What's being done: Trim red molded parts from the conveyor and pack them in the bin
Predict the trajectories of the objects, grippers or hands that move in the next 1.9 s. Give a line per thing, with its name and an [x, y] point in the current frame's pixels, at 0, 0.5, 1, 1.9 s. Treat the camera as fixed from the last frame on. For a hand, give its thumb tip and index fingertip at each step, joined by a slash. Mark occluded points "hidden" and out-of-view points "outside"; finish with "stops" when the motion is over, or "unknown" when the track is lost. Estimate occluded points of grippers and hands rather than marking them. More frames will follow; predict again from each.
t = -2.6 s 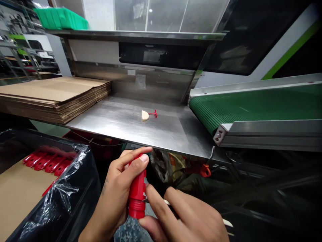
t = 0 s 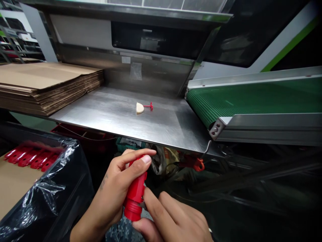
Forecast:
red molded plastic part: [136, 190] [137, 187] [140, 184] [143, 178]
slim metal trimming knife: [144, 204] [151, 192] [157, 182] [154, 226]
left hand: [151, 154]/[154, 148] [150, 148]/[150, 141] [136, 166]/[136, 154] [129, 188]/[129, 154]

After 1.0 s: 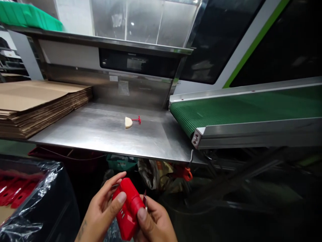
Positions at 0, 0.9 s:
red molded plastic part: [128, 207] [131, 199]
slim metal trimming knife: [145, 201] outside
left hand: [123, 186]/[124, 172] [115, 214]/[117, 174]
right hand: [141, 210]/[128, 204] [145, 192]/[146, 215]

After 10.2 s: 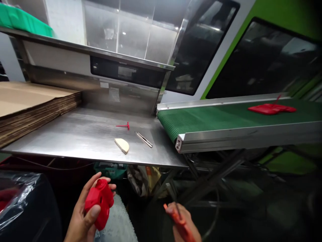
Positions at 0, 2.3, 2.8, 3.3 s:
red molded plastic part: [100, 203] outside hidden hidden
cream half-round sponge: [122, 145] [122, 145] [122, 145] [96, 163]
orange air blow gun: [180, 222] hidden [170, 176] [170, 176]
left hand: [96, 199]/[99, 173] outside unknown

